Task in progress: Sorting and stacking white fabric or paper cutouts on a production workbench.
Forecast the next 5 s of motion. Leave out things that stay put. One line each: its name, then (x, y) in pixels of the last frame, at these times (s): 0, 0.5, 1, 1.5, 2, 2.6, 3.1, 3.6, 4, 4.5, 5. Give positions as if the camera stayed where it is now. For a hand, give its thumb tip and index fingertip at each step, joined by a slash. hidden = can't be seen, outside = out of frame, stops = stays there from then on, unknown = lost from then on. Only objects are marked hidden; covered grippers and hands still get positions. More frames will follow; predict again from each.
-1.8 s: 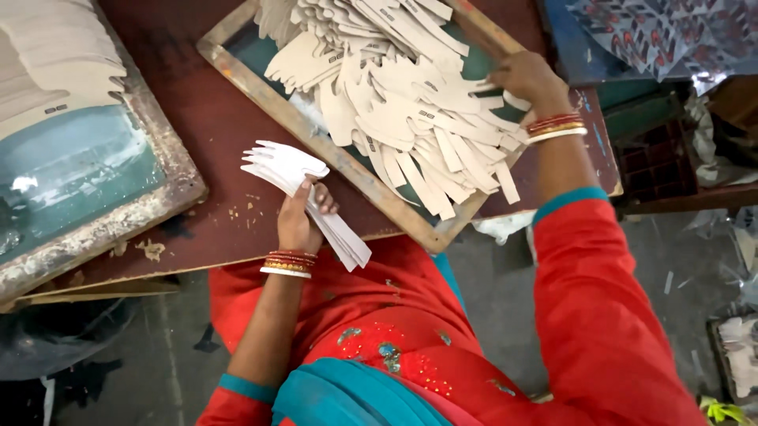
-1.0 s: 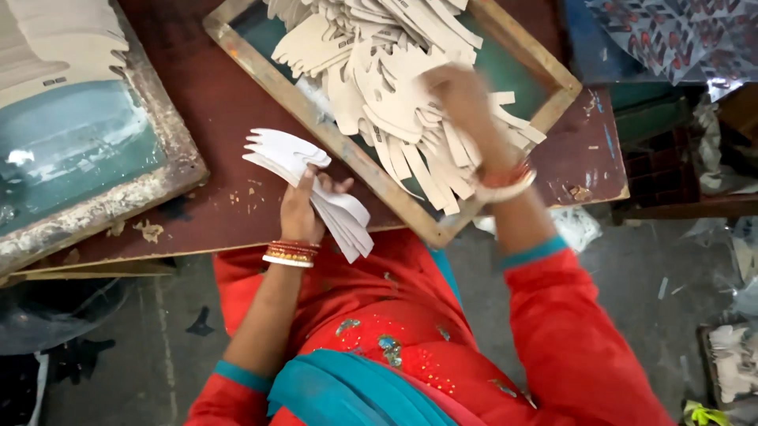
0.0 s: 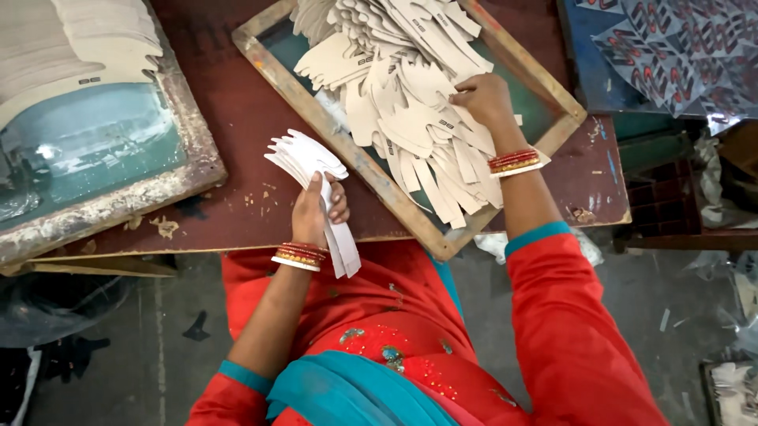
single white cutout: (436, 95) (462, 65) hidden hidden hidden hidden hidden hidden hidden hidden hidden
single white cutout: hidden (414, 132) (420, 130) (310, 178) hidden hidden hidden hidden hidden hidden hidden
single white cutout: hidden hidden hidden hidden (445, 99) (486, 74) (500, 58) hidden hidden hidden hidden
single white cutout: hidden hidden hidden hidden hidden hidden hidden (438, 97) (467, 87) hidden hidden
left hand: (315, 172)/(332, 181) (313, 172)/(329, 180) (313, 171)/(329, 179) (311, 178)/(328, 177) (329, 180)/(337, 178) (324, 181)/(332, 180) (323, 182)/(331, 181) (322, 180)/(329, 179) (324, 182)/(330, 180) (322, 180)/(330, 178) (318, 178)/(326, 177)
right hand: (450, 97)/(459, 87) (469, 67)/(475, 53) (439, 127)/(447, 114) (349, 191)/(342, 182) (466, 100)/(473, 87) (498, 85)/(502, 74) (511, 82)/(523, 73) (447, 104)/(459, 93) (486, 83)/(489, 70) (447, 99)/(458, 72) (444, 96)/(461, 94)

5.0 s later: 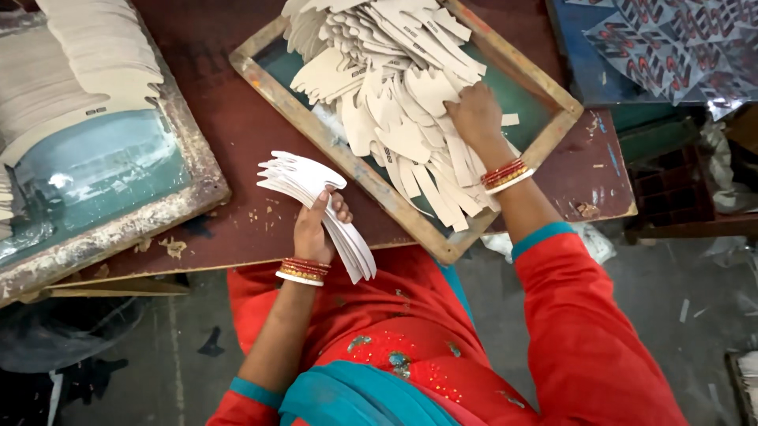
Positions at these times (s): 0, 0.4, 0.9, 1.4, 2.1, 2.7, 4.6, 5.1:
stack of white cutouts: (321, 199) (326, 197) (330, 192) (323, 185) (322, 178) (304, 170) (264, 183) (277, 204)
left hand: (325, 193)/(332, 191) (328, 193)/(337, 187) (329, 196)/(346, 189) (319, 178)/(337, 177) (335, 180)/(338, 177) (309, 165)/(324, 178) (293, 200)/(280, 181) (281, 223)/(265, 195)
right hand: (445, 106)/(462, 103) (421, 122)/(423, 111) (397, 137)/(386, 132) (384, 155)/(375, 145) (337, 188)/(334, 162) (329, 145)/(334, 139) unknown

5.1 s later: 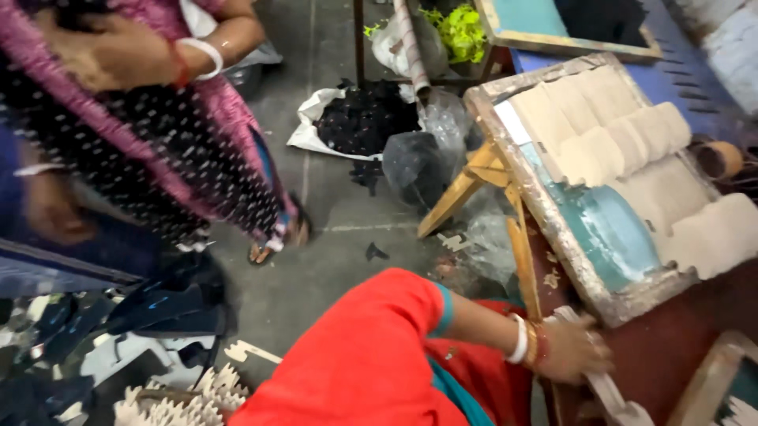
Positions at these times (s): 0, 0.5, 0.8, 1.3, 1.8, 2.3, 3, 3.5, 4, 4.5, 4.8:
stack of white cutouts: (602, 381) (625, 407) (635, 403) (650, 335) (649, 240) (651, 243) hidden hidden hidden hidden hidden
left hand: (578, 382)/(610, 370) (571, 347)/(611, 348) (595, 354)/(626, 338) (585, 286)/(611, 275) (607, 216)/(618, 201) (626, 249)/(643, 218) (638, 240)/(666, 206) (567, 298)/(594, 285) (320, 139)/(328, 146) (437, 180)/(444, 176) (581, 373)/(591, 374)

